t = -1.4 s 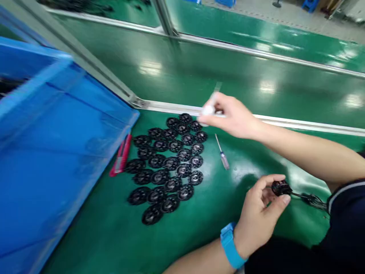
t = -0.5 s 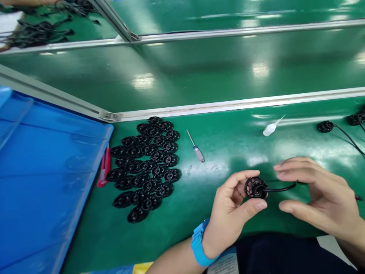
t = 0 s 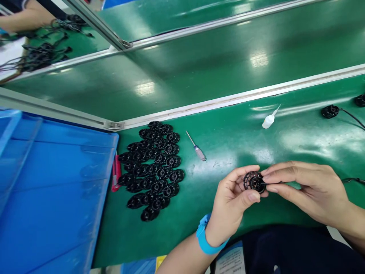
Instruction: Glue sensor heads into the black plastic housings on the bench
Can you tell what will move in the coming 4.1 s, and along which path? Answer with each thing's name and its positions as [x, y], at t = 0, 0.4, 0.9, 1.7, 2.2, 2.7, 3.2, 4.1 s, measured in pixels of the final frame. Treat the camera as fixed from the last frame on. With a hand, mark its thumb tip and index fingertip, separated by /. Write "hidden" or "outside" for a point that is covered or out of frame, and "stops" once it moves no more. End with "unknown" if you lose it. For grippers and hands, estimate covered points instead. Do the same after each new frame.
round black housing with attached cable: [254, 183] [254, 182] [255, 184] [251, 184] [250, 180] [253, 180] [254, 180] [247, 169]
left hand: [261, 198]/[258, 170] [261, 194]/[258, 170] [264, 198]/[260, 172] [261, 195]/[257, 174] [259, 191]/[256, 172] [270, 197]/[258, 167] [270, 200]/[257, 169] [252, 176]/[246, 161]
right hand: [271, 187]/[265, 183] [271, 186]/[266, 185] [272, 188]/[269, 189] [270, 193]/[263, 193] [267, 191]/[259, 189] [271, 188]/[269, 181] [274, 186]/[270, 180] [267, 126]/[267, 121]

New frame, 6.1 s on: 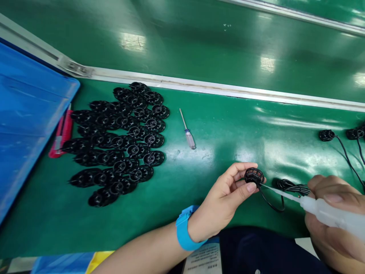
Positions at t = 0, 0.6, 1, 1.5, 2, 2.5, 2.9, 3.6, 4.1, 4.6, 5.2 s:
small white glue bottle with long nozzle: hidden hidden [303, 125] [242, 101] stops
round black housing with attached cable: [254, 177] [255, 177] [255, 177] [254, 178] [253, 184] [254, 189] [252, 196] [252, 211] [253, 210] [255, 204] [254, 197]
left hand: [259, 184]/[258, 169] [258, 182]/[257, 169] [258, 183]/[257, 170] [257, 184]/[254, 169] [261, 194]/[253, 176] [262, 202]/[256, 179] [263, 208]/[250, 189] [264, 225]/[250, 206] [262, 224]/[250, 206] [261, 222]/[253, 202] [259, 213]/[254, 191]

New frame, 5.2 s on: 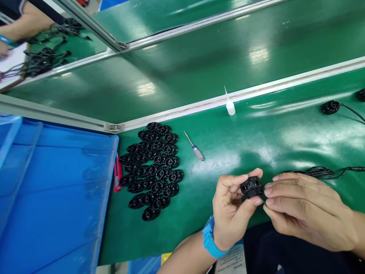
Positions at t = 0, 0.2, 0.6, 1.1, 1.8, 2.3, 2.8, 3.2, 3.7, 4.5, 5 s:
round black housing with attached cable: [252, 188] [251, 187] [250, 183] [250, 181] [251, 181] [251, 180] [251, 180] [250, 181] [250, 185] [251, 194] [253, 202]
left hand: [261, 202]/[248, 183] [261, 199]/[248, 181] [259, 196]/[248, 180] [260, 193]/[247, 177] [263, 194]/[249, 176] [263, 193]/[249, 176] [260, 191]/[251, 175] [259, 190]/[250, 176] [263, 198]/[250, 182] [267, 212]/[251, 191] [270, 217]/[252, 199]
right hand: [268, 202]/[269, 206] [268, 201]/[267, 205] [272, 200]/[267, 199] [271, 198]/[266, 195] [271, 193]/[266, 192] [271, 189]/[268, 189] [270, 185]/[269, 187] [268, 188]/[267, 188] [268, 190]/[268, 192] [273, 199]/[270, 202] [276, 208]/[268, 210]

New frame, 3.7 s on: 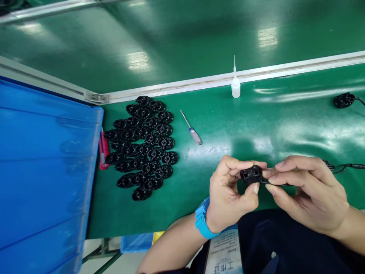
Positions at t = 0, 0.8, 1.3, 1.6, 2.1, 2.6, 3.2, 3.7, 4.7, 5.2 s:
round black housing with attached cable: [252, 174] [253, 183] [255, 192] [255, 194] [254, 180] [256, 172] [256, 172] [257, 174] [257, 185] [254, 175]
left hand: [264, 188]/[253, 171] [268, 203]/[254, 180] [271, 208]/[255, 189] [272, 208]/[255, 190] [272, 199]/[256, 173] [272, 193]/[256, 163] [274, 195]/[256, 164] [275, 197]/[257, 165] [272, 221]/[257, 172] [277, 205]/[255, 165]
right hand: [270, 180]/[272, 183] [276, 190]/[274, 193] [277, 199]/[271, 201] [281, 199]/[277, 204] [273, 187]/[279, 191] [274, 182]/[277, 185] [275, 183]/[276, 186] [275, 186]/[276, 188] [276, 196]/[278, 200] [273, 189]/[272, 193]

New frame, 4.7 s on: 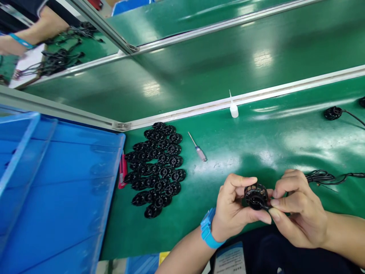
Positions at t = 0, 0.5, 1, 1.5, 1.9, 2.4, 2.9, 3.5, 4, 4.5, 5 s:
round black housing with attached cable: [256, 196] [254, 188] [254, 185] [253, 183] [253, 185] [258, 190] [263, 196] [248, 178] [254, 184] [253, 181] [245, 178]
left hand: [271, 231]/[254, 185] [275, 215]/[254, 178] [273, 206]/[255, 173] [270, 200]/[257, 168] [269, 201]/[258, 171] [277, 210]/[269, 179] [280, 219]/[277, 189] [263, 191]/[253, 166] [266, 199]/[261, 173] [267, 192]/[259, 171] [262, 189]/[249, 166]
right hand: [275, 207]/[276, 211] [273, 200]/[271, 204] [270, 198]/[268, 202] [270, 200]/[265, 201] [272, 204]/[267, 197] [292, 243]/[263, 194] [279, 250]/[264, 201] [282, 216]/[265, 184] [270, 231]/[255, 188] [253, 213]/[254, 182] [255, 218]/[254, 180]

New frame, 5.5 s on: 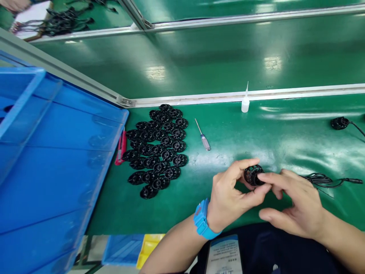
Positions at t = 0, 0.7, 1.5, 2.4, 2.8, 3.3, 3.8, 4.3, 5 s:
round black housing with attached cable: [254, 175] [251, 177] [251, 179] [253, 182] [253, 188] [252, 193] [252, 186] [258, 174] [261, 168]
left hand: [269, 187]/[259, 163] [269, 194]/[257, 164] [274, 208]/[252, 170] [276, 211]/[253, 176] [276, 216]/[257, 182] [277, 218]/[259, 190] [277, 219]/[260, 173] [272, 243]/[257, 157] [240, 201]/[249, 199]
right hand: [261, 208]/[262, 177] [265, 190]/[264, 190] [266, 189]/[266, 190] [268, 192]/[269, 187] [273, 193]/[270, 193] [273, 198]/[269, 198] [273, 194]/[270, 197] [275, 187]/[275, 185] [280, 178]/[280, 179]

